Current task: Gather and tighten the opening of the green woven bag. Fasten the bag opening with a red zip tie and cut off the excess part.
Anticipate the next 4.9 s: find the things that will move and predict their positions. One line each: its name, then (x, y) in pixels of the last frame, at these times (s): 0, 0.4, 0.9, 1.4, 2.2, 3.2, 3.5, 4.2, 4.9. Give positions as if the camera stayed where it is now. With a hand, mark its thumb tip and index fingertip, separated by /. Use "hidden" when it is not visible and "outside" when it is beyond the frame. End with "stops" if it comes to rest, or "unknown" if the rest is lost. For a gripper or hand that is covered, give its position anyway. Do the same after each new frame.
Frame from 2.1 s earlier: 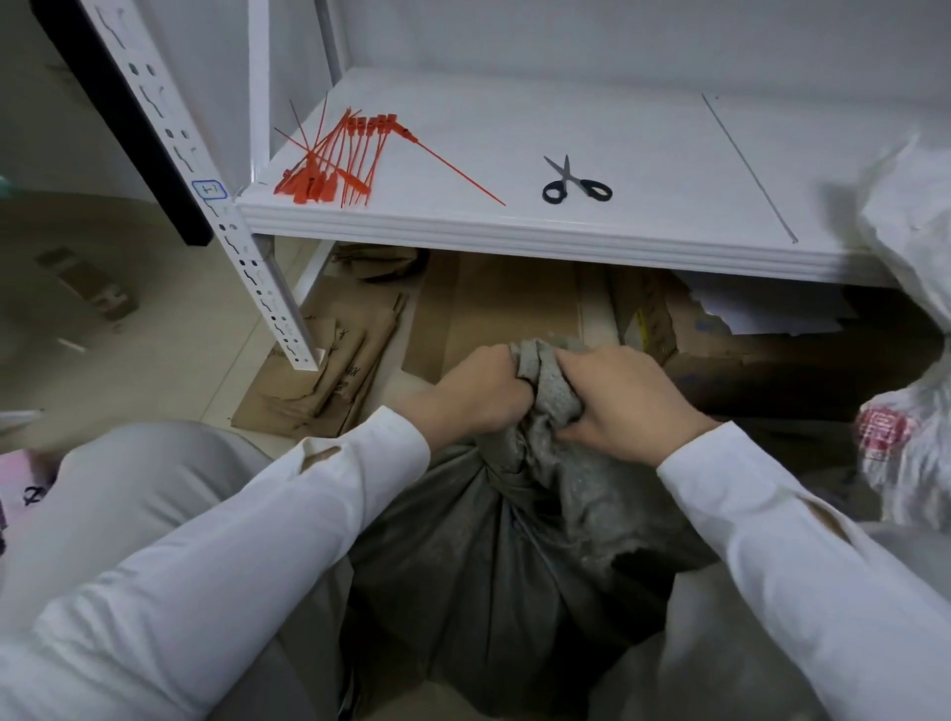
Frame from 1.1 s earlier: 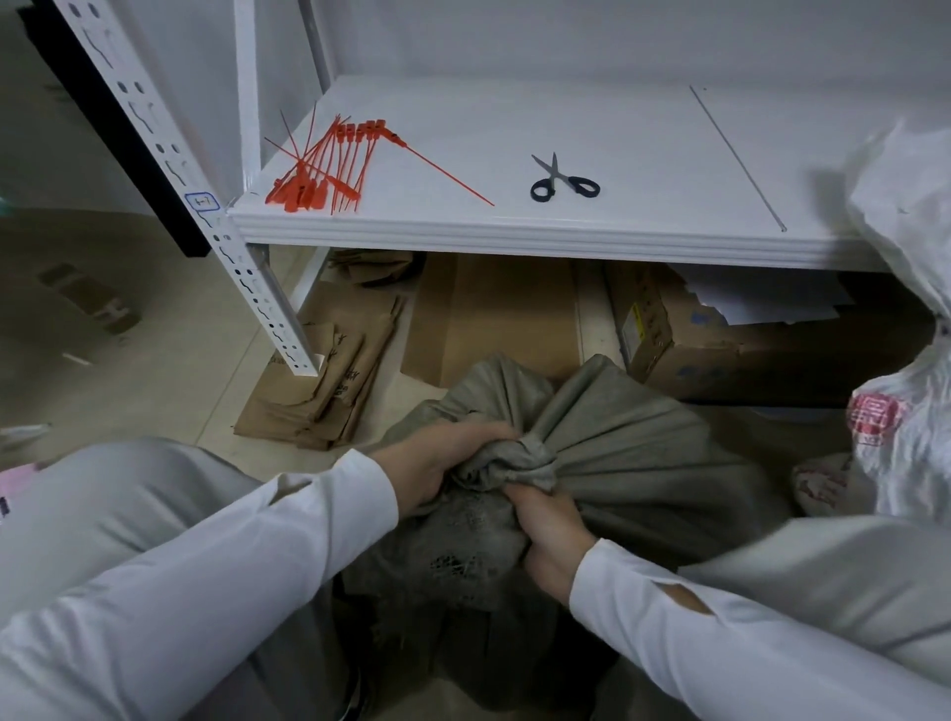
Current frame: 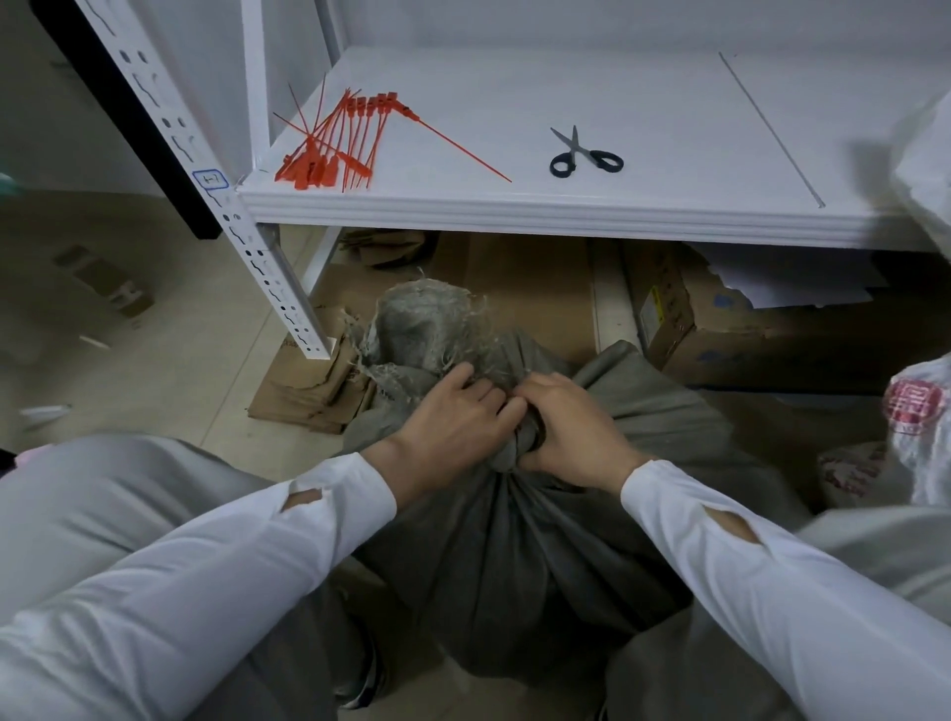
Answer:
green woven bag: (528, 505) (526, 504) (534, 508) (530, 501) (532, 496) (511, 454) (524, 463) (521, 462) (524, 471)
red zip tie: (453, 143) (453, 143) (453, 143) (453, 143) (453, 143) (431, 136) (434, 144) (436, 145) (470, 129)
left hand: (469, 437)/(492, 406) (496, 477)/(484, 391) (519, 500)/(498, 447) (495, 435)/(506, 390) (511, 481)/(477, 445) (504, 399)/(461, 381) (509, 405)/(467, 385) (512, 412)/(466, 389) (506, 422)/(471, 398)
right hand: (513, 461)/(504, 406) (509, 446)/(495, 369) (527, 437)/(508, 407) (506, 472)/(511, 417) (525, 447)/(515, 434) (470, 221)/(491, 202) (528, 206)/(520, 208) (521, 203)/(516, 195) (590, 111)/(577, 108)

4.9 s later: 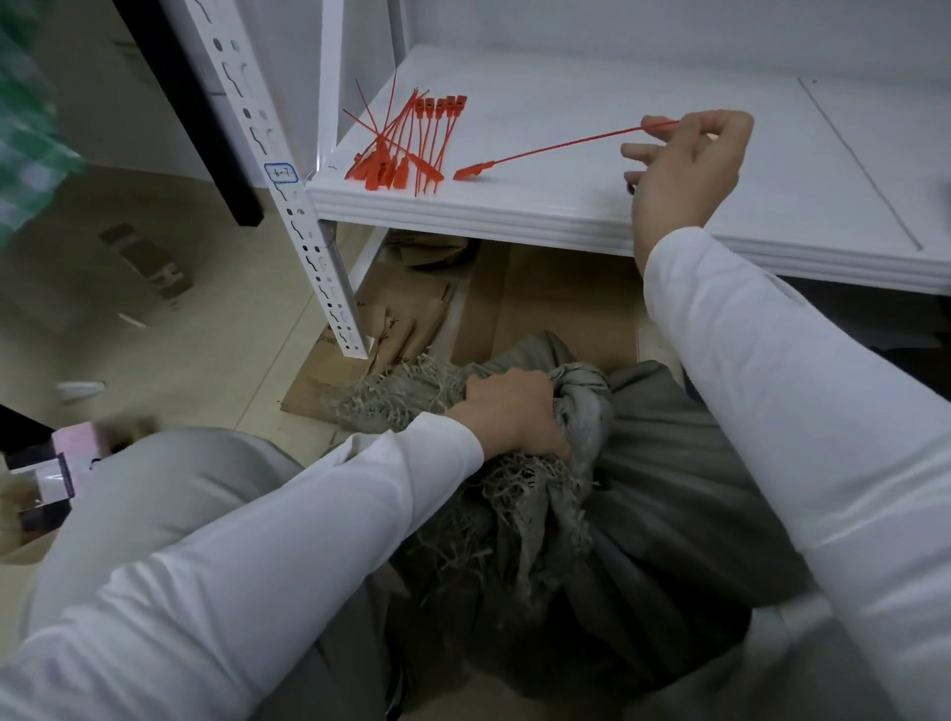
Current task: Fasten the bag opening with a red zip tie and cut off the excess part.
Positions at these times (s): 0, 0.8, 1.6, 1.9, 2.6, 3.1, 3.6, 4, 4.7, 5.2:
green woven bag: (594, 505) (593, 528) (599, 522) (593, 527) (586, 527) (579, 536) (572, 538) (567, 532) stops
red zip tie: (572, 144) (699, 353) (746, 356) (745, 394) (667, 429) (657, 441) (652, 441) (628, 464) (646, 404) (655, 330)
left hand: (576, 450)/(542, 423) (569, 468)/(558, 365) (573, 474)/(582, 372) (553, 455)/(540, 444) (545, 448)/(554, 429) (555, 447)/(567, 430) (594, 504)/(546, 429) (546, 447)/(566, 391) (538, 437)/(558, 393) (528, 423)/(556, 426)
right hand: (702, 135)/(690, 131) (910, 312)/(900, 313) (707, 355)/(686, 360) (727, 398)/(697, 416) (646, 432)/(617, 439) (614, 447)/(599, 437) (598, 439)/(580, 444) (595, 466)/(566, 476) (628, 400)/(597, 418) (622, 337)/(596, 347)

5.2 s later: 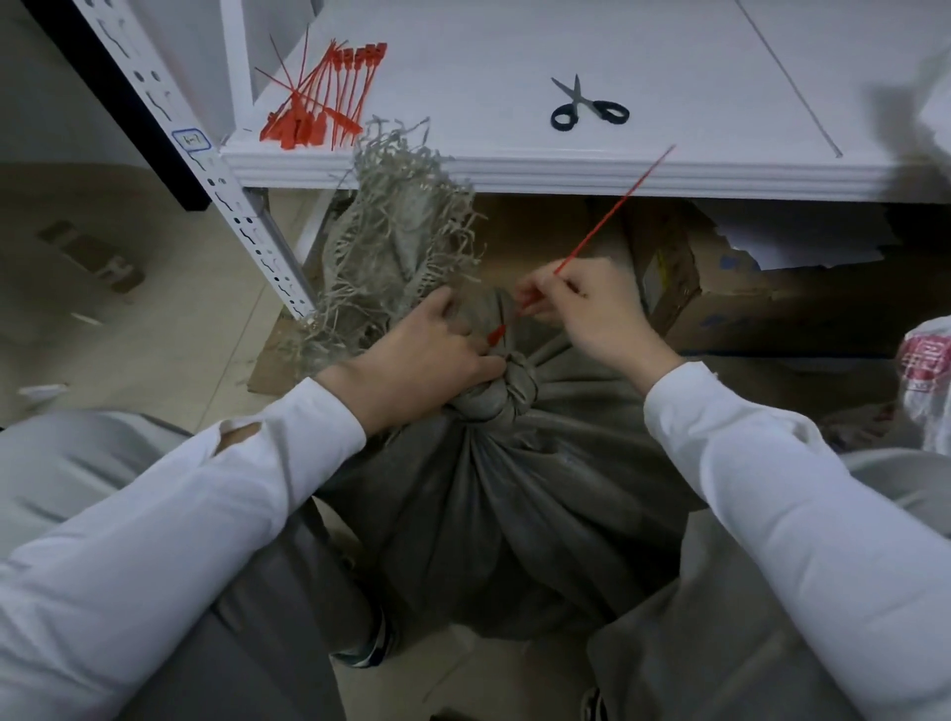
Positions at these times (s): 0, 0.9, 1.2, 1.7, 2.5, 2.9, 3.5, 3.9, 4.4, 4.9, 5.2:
red zip tie: (569, 259) (536, 304) (538, 301) (518, 301) (542, 306) (540, 303) (541, 311) (544, 306) (540, 312) (531, 294) (530, 303)
left hand: (458, 365)/(489, 366) (463, 316)/(470, 338) (484, 307)/(484, 331) (463, 292)/(484, 310) (464, 297)/(468, 292) (480, 279)/(498, 323) (494, 273)/(465, 285) (515, 296)/(485, 276) (528, 327)/(509, 327) (519, 317)/(515, 336) (505, 325)/(501, 339)
right hand: (542, 271)/(518, 284) (502, 294)/(482, 331) (546, 257)/(510, 306) (503, 277)/(475, 296) (487, 340)/(513, 337) (493, 348)/(503, 339) (487, 349)/(491, 333) (499, 341)/(490, 316) (499, 353)/(489, 332) (531, 282)/(523, 297) (543, 294)/(527, 301)

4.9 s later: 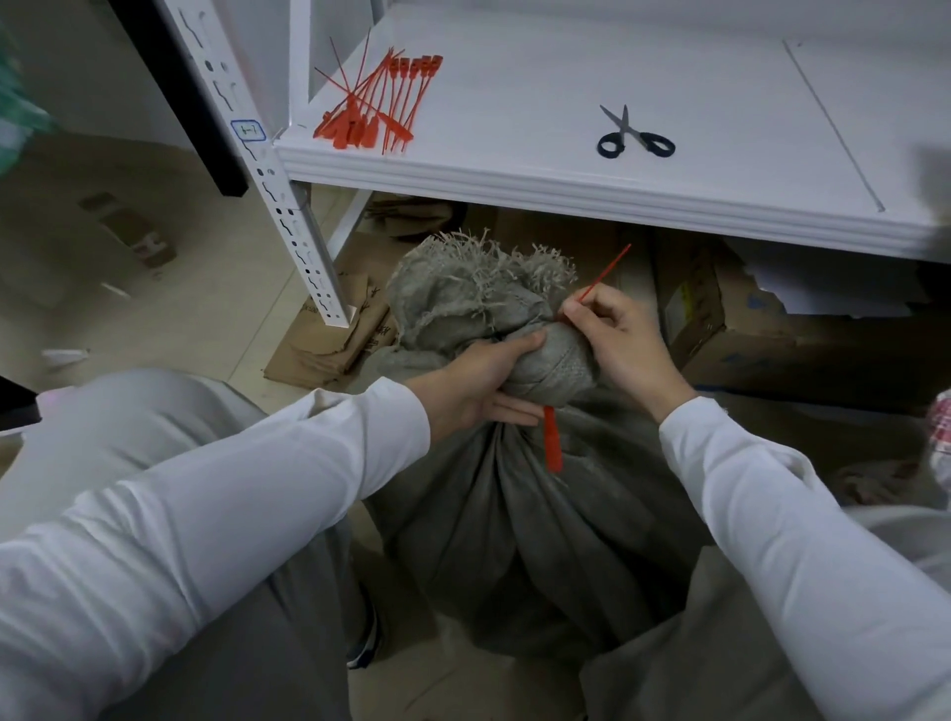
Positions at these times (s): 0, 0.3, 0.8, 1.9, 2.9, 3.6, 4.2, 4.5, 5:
green woven bag: (528, 476) (526, 476) (528, 482) (549, 479) (548, 485) (538, 484) (532, 485) (527, 491) (522, 492)
red zip tie: (565, 314) (562, 323) (565, 344) (599, 347) (568, 365) (569, 365) (551, 345) (540, 344) (506, 410)
left hand: (551, 336)/(543, 353) (535, 342)/(528, 355) (531, 344)/(529, 351) (574, 340)/(533, 352) (568, 362)/(565, 360) (545, 396)/(557, 378) (537, 393)/(557, 382) (518, 424)/(542, 413) (500, 409)/(511, 401)
right hand: (566, 303)/(557, 316) (578, 316)/(560, 321) (582, 372)/(571, 352) (586, 347)/(582, 355) (572, 369)/(549, 367) (580, 372)/(582, 345) (581, 341)/(583, 358) (572, 329)/(569, 342) (521, 376)/(522, 387)

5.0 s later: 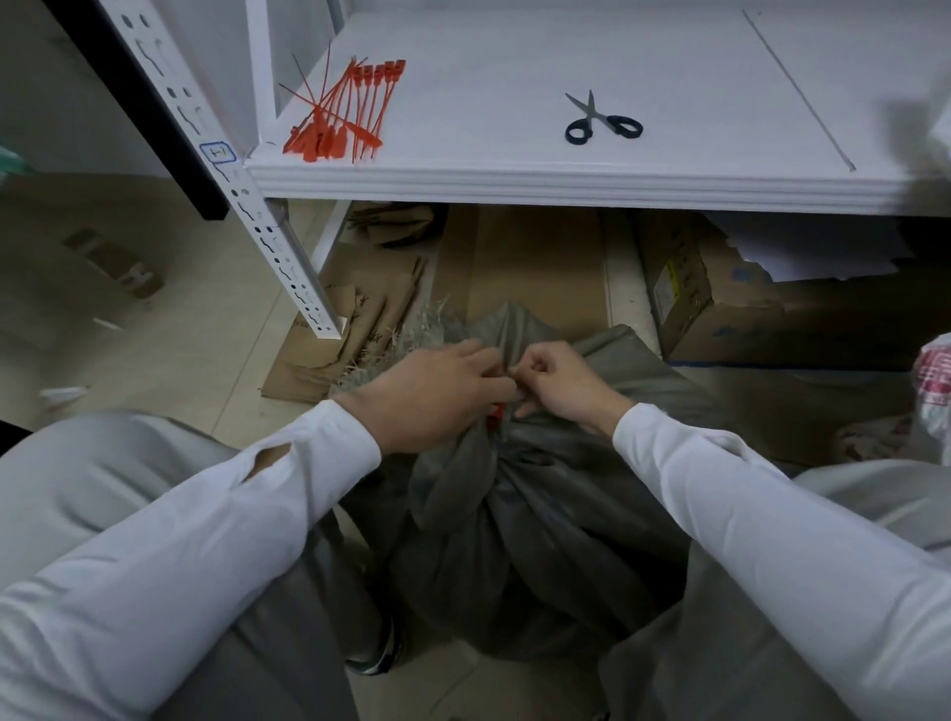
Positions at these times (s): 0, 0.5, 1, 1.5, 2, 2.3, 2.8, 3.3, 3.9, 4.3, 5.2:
green woven bag: (520, 483) (516, 496) (511, 495) (519, 505) (525, 505) (531, 498) (520, 499) stops
red zip tie: (498, 404) (493, 383) (481, 372) (525, 381) (544, 411) (546, 407) (535, 397) (533, 396) (531, 391) stops
left hand: (491, 404)/(501, 395) (490, 375)/(482, 380) (480, 364)/(467, 376) (498, 400)/(496, 394) (526, 412)/(516, 423) (534, 408)/(527, 419) (528, 400)/(527, 410) stops
right hand: (511, 369)/(512, 380) (490, 380)/(479, 397) (496, 373)/(480, 385) (521, 389)/(510, 394) (546, 404)/(542, 407) (555, 392)/(547, 398) (539, 381)/(530, 391) (535, 379)/(530, 392) (544, 362)/(528, 383) (532, 381)/(522, 390) (529, 386)/(523, 388)

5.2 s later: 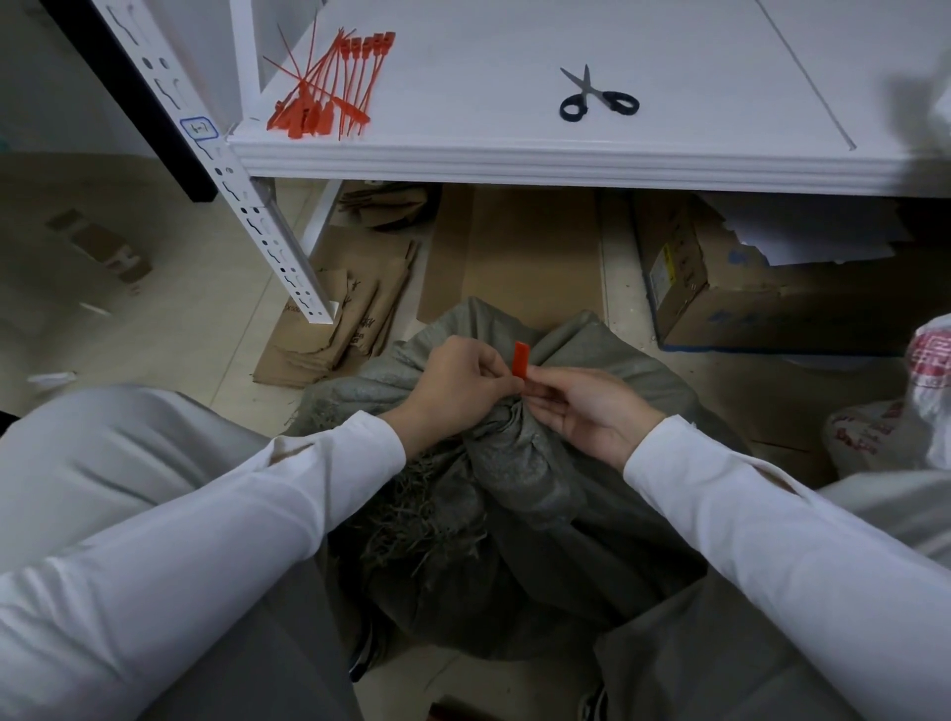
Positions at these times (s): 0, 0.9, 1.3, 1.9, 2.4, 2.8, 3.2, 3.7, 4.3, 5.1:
red zip tie: (519, 370) (517, 382) (513, 384) (520, 383) (505, 389) (502, 375) (513, 389) (516, 397) (493, 401) (504, 415)
left hand: (519, 380)/(511, 392) (499, 383)/(494, 393) (510, 384)/(508, 393) (493, 398)/(495, 403) (489, 391)/(493, 401) (526, 377)/(495, 398) (507, 369)/(482, 396) (514, 394)/(484, 406) (479, 387)/(481, 403) (501, 414)/(494, 421)
right hand: (520, 370)/(514, 371) (515, 374)/(512, 381) (511, 377)/(511, 385) (516, 373)/(515, 378) (502, 382)/(505, 390) (515, 379)/(514, 378) (512, 379)/(508, 377) (518, 381)/(521, 396) (517, 441)/(533, 429) (507, 399)/(511, 401)

